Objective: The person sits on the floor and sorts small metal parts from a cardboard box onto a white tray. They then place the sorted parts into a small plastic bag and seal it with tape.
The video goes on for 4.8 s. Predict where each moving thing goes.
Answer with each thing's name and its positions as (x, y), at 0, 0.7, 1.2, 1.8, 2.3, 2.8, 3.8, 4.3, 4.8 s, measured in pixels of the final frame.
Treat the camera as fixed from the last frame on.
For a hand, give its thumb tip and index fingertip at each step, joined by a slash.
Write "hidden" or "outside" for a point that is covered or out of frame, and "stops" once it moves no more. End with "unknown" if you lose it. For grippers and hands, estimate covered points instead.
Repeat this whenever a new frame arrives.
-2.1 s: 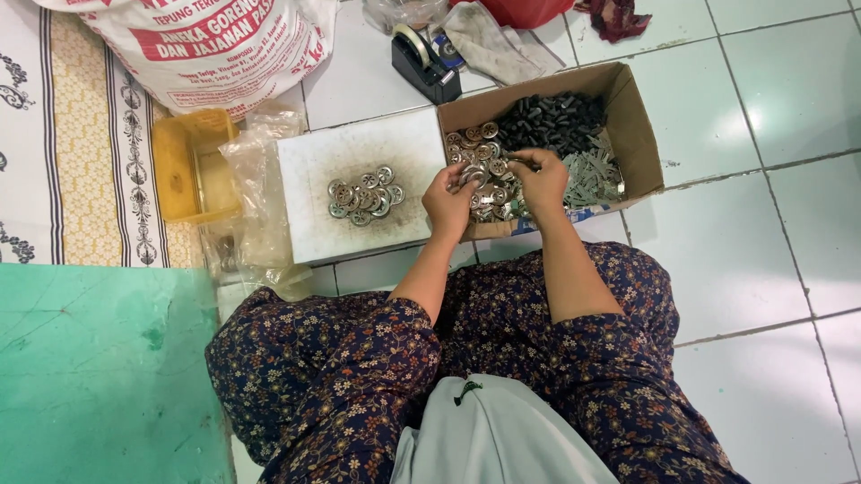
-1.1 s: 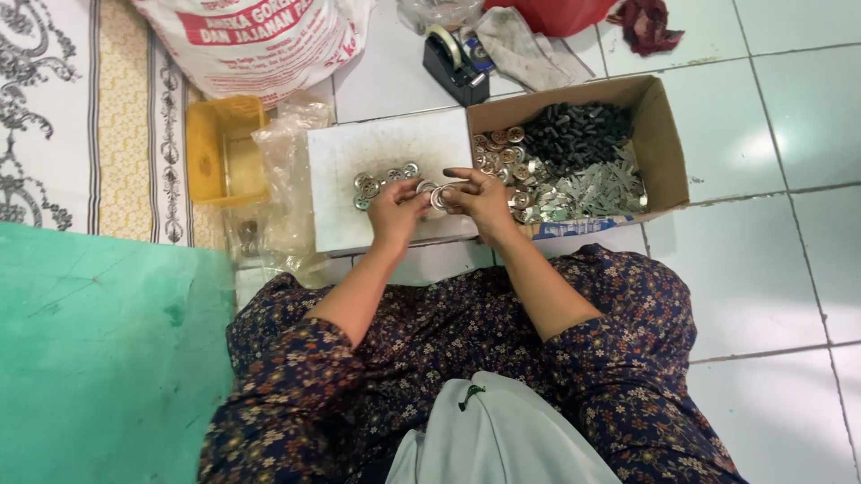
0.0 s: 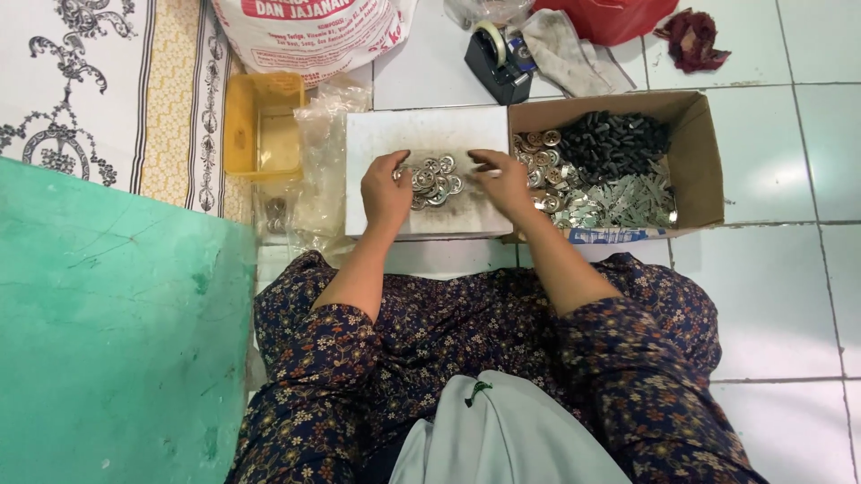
handful of round metal discs: hidden hidden hidden hidden hidden hidden (541, 176) (510, 171) (426, 168)
left hand: (405, 171)/(405, 153) (528, 215)/(530, 219) (529, 209)/(527, 200) (532, 205)/(534, 216) (529, 209)/(533, 220) (539, 193)/(541, 200) (537, 178)/(529, 172) (509, 175)/(503, 173) (422, 171)/(417, 168)
right hand: (471, 181)/(468, 152) (547, 208)/(545, 196) (539, 202)/(542, 205) (546, 202)/(542, 198) (535, 211)/(536, 211) (540, 207)/(537, 198) (553, 184)/(560, 167) (517, 184)/(527, 164) (436, 176)/(443, 156)

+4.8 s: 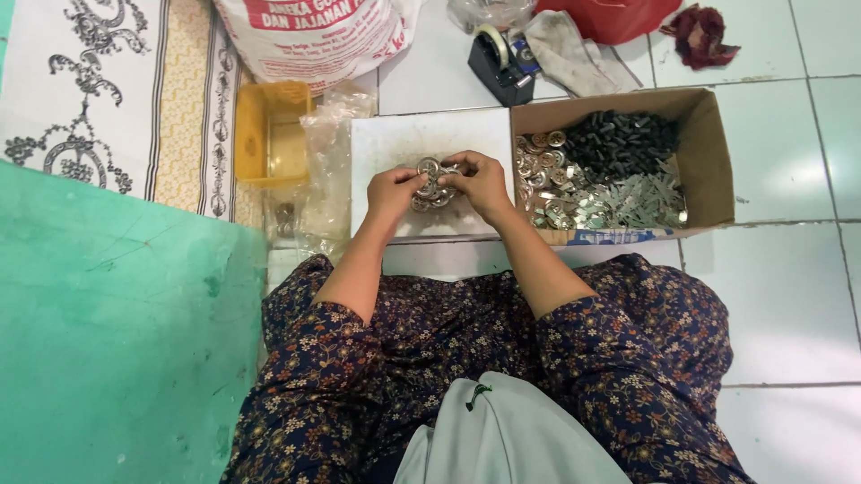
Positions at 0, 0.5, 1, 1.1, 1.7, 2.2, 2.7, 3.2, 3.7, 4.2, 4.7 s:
left hand: (426, 176)/(422, 172) (397, 174)/(386, 166) (399, 185)/(396, 173) (397, 185)/(395, 173) (498, 181)/(504, 169) (528, 227)/(531, 217) (529, 211)/(532, 212) (529, 221)/(532, 225) (533, 215)/(536, 222) (540, 197)/(535, 179) (539, 191)/(536, 175)
right hand: (440, 180)/(447, 161) (426, 172)/(428, 152) (459, 180)/(447, 174) (461, 183)/(447, 175) (577, 179)/(575, 164) (544, 221)/(544, 220) (542, 216)/(544, 220) (540, 221)/(543, 225) (540, 220)/(541, 221) (566, 186)/(567, 164) (551, 191)/(557, 183)

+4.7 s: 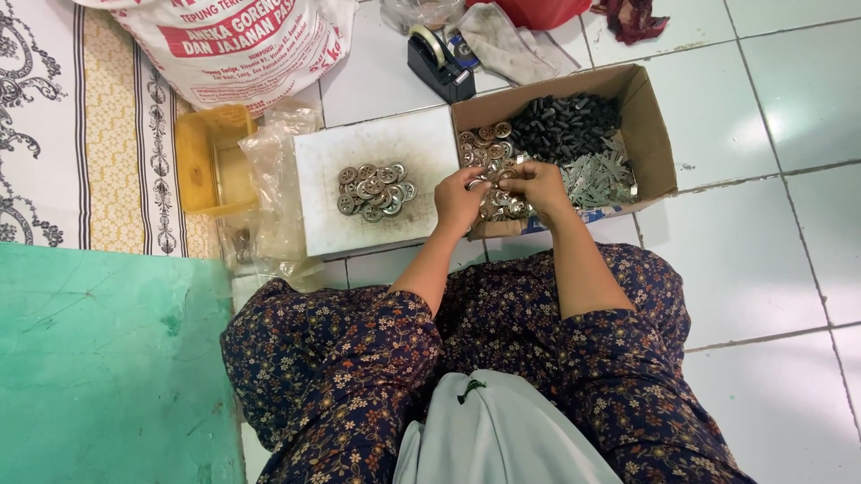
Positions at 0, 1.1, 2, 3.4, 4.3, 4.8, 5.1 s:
small clear plastic bag: hidden hidden hidden hidden (248, 245) (236, 231) (214, 236)
left hand: (487, 186)/(482, 171) (477, 181)/(471, 175) (341, 181)/(335, 173) (271, 239)/(261, 232) (219, 219)/(221, 225) (216, 233)/(210, 222) (198, 244)/(184, 236)
right hand: (499, 184)/(504, 175) (487, 180)/(494, 172) (368, 169)/(373, 151) (271, 256)/(267, 230) (254, 232)/(261, 231) (255, 233)/(246, 217) (242, 239)/(240, 227)

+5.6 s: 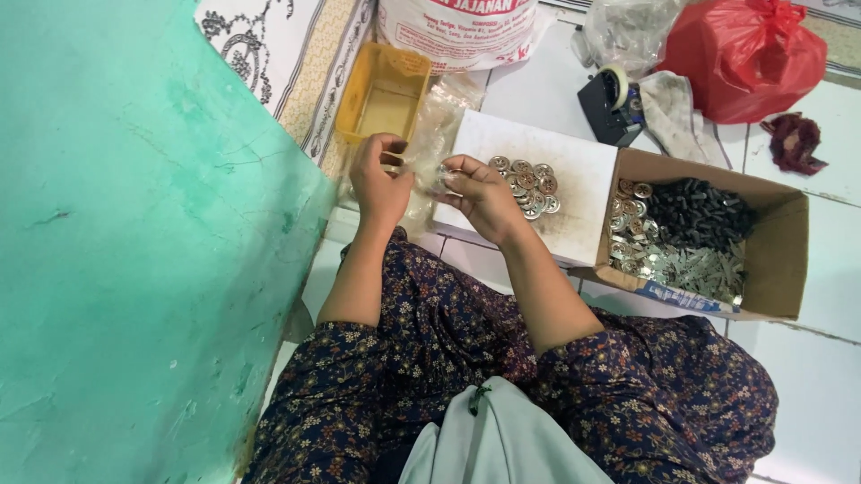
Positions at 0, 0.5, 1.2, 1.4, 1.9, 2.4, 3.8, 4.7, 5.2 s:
small clear plastic bag: (425, 172) (525, 183) (524, 184) (526, 189) (448, 157) (512, 180) (510, 183) (510, 185) (516, 187)
left hand: (404, 170)/(400, 145) (519, 204)/(531, 162) (508, 200)/(522, 171) (505, 203)/(528, 209) (436, 173)/(441, 152) (506, 196)/(501, 182) (515, 194)/(515, 162) (507, 187)/(511, 160) (510, 190)/(514, 166)
right hand: (445, 181)/(441, 165) (516, 180)/(552, 136) (528, 203)/(543, 160) (532, 203)/(552, 149) (535, 189)/(540, 170) (520, 195)/(519, 179) (525, 167)/(529, 156) (522, 226)/(520, 195) (528, 211)/(524, 195)

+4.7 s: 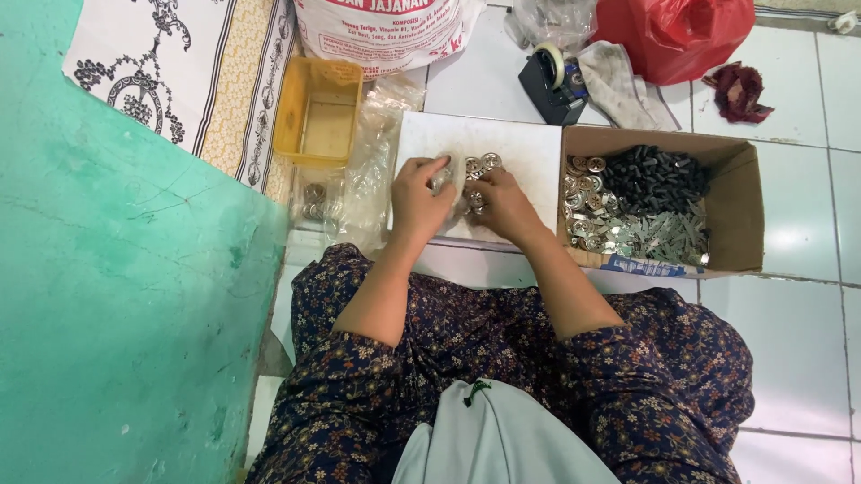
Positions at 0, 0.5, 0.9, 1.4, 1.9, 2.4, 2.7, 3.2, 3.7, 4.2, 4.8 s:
small clear plastic bag: (449, 184) (456, 185) (458, 184) (451, 188) (459, 186) (472, 187) (471, 190) (469, 189) (464, 197) (457, 194) (458, 200)
pile of round metal discs: (480, 181) (482, 175) (486, 180) (474, 173) (476, 190) (486, 186) (491, 184) (505, 178) (470, 160) (465, 161) (461, 166)
left hand: (447, 187)/(446, 158) (450, 190)/(451, 165) (452, 190)/(451, 159) (452, 188)/(452, 158) (435, 184)/(444, 176) (460, 191)/(469, 171) (451, 186)/(462, 169) (454, 179)/(460, 162) (454, 179)/(452, 156) (452, 191)/(445, 156) (448, 187)/(444, 152)
right hand: (474, 221)/(467, 191) (480, 205)/(472, 190) (496, 174)/(498, 164) (455, 170)/(464, 159) (479, 177)/(473, 155) (493, 196)/(490, 176) (488, 198)/(491, 170) (501, 179)/(509, 156) (465, 169)/(470, 149) (462, 157)/(477, 145) (460, 172)/(461, 148)

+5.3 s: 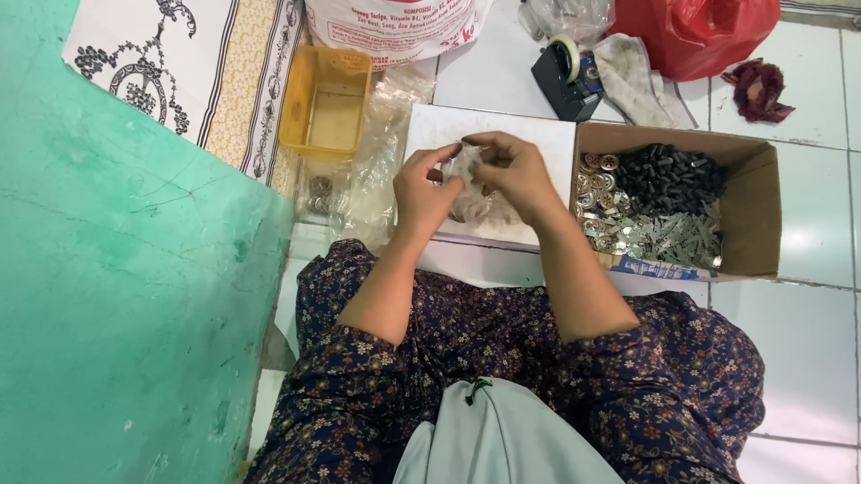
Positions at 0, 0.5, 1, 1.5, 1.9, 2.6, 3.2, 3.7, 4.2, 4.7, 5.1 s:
pile of round metal discs: hidden hidden hidden hidden (475, 151) (472, 166) (485, 188) (494, 184) (494, 150) (466, 206) (457, 202)
left hand: (456, 183)/(457, 147) (451, 181)/(452, 167) (455, 183)/(460, 175) (456, 182)/(461, 162) (455, 179)/(454, 157) (448, 177)/(454, 167) (441, 181)/(440, 172) (446, 181)/(449, 166) (460, 180)/(463, 152) (453, 178)/(457, 150) (438, 189)/(448, 180)
right hand: (471, 170)/(470, 141) (469, 180)/(466, 165) (481, 195)/(480, 178) (501, 172)/(498, 159) (474, 158)/(479, 130) (477, 171)/(479, 136) (480, 203)/(490, 177) (484, 195)/(496, 177) (483, 164)/(502, 138) (471, 164)/(484, 129) (464, 176)/(460, 155)

